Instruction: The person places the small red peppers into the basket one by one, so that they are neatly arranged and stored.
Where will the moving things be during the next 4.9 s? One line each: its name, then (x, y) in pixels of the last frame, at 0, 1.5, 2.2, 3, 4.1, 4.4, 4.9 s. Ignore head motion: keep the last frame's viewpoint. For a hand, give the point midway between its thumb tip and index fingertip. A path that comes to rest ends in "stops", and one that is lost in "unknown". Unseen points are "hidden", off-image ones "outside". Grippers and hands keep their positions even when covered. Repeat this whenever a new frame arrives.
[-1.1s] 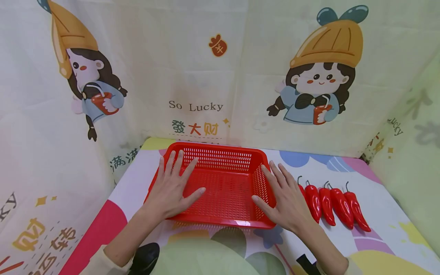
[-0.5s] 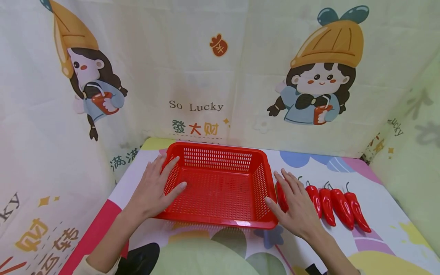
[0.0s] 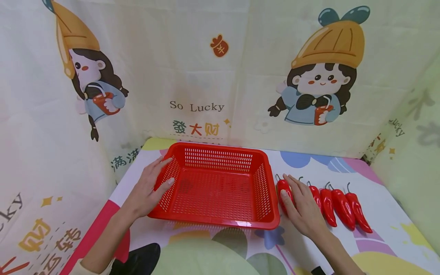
small red pepper: (285, 196) (284, 194) (284, 193) (284, 193) (283, 181) (284, 178) (280, 172)
right hand: (283, 187) (281, 192) (279, 195) (280, 194) (279, 181) (281, 178) (276, 173)

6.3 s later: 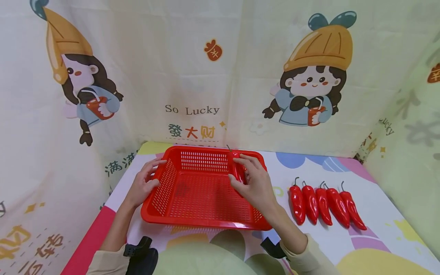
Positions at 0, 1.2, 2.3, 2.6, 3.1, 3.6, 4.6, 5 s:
small red pepper: (237, 171) (214, 175) (196, 178) (193, 182) (190, 186) (188, 197) stops
right hand: (230, 170) (207, 172) (192, 174) (190, 178) (190, 181) (187, 186) (185, 189) (193, 183)

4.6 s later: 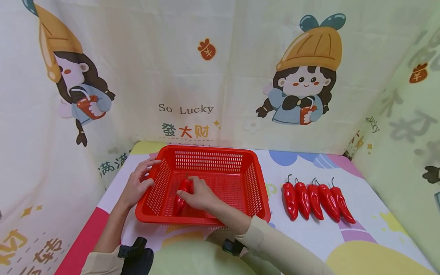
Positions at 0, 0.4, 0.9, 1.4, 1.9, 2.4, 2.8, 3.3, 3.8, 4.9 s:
right hand: (181, 189) (189, 182) (198, 184) (206, 197) (220, 198) (236, 194) (249, 187) (270, 181) (285, 182) (291, 191)

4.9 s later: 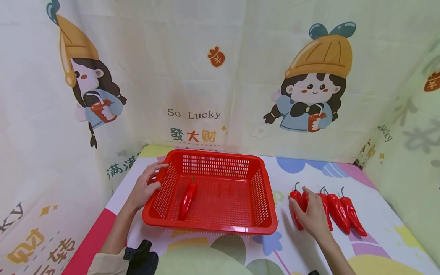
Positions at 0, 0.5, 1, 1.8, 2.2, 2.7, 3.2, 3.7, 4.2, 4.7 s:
small red pepper: (297, 208) (297, 208) (296, 207) (288, 207) (289, 203) (291, 194) (285, 191) (279, 189) (271, 185) (260, 186)
right hand: (299, 198) (295, 201) (293, 203) (284, 206) (286, 201) (288, 192) (283, 188) (277, 186) (269, 184) (257, 185)

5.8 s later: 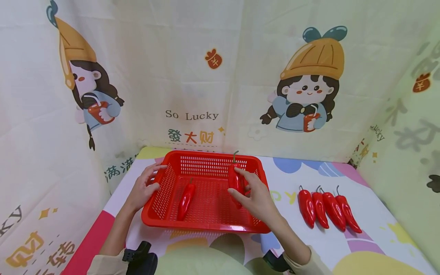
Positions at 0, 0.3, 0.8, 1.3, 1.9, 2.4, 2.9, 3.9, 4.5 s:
small red pepper: (236, 184) (229, 185) (219, 188) (210, 192) (205, 194) (205, 197) (197, 199) (192, 200) (192, 199)
right hand: (231, 182) (224, 183) (213, 185) (205, 188) (199, 189) (201, 192) (201, 197) (196, 204) (202, 197)

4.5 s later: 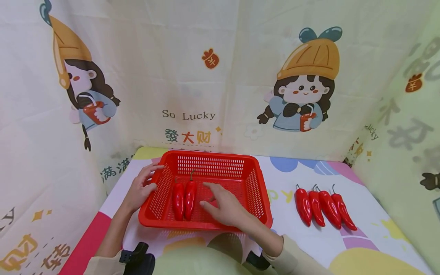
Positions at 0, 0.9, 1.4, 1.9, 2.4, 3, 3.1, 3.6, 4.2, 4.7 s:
right hand: (199, 197) (211, 199) (221, 194) (234, 191) (249, 187) (262, 185) (263, 185) (271, 186) (283, 188) (289, 190)

